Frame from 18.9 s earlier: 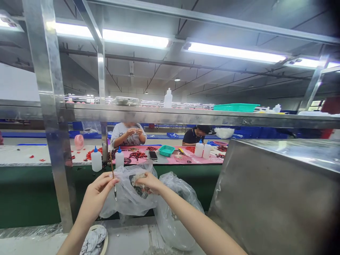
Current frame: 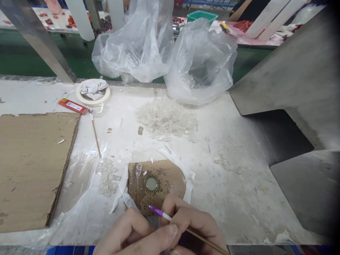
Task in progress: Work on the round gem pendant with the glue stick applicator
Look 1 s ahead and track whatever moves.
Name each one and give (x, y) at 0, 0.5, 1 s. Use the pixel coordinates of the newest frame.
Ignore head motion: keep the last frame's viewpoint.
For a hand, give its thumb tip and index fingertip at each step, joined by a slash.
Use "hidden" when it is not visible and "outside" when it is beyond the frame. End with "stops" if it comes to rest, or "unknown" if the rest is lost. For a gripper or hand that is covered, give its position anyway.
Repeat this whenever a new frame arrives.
purple-tipped wooden glue applicator: (187, 229) (186, 230) (265, 202)
round clear gem pendant: (159, 237) (159, 245) (224, 172)
right hand: outside/(169, 249) outside/(163, 252) (230, 175)/(226, 176)

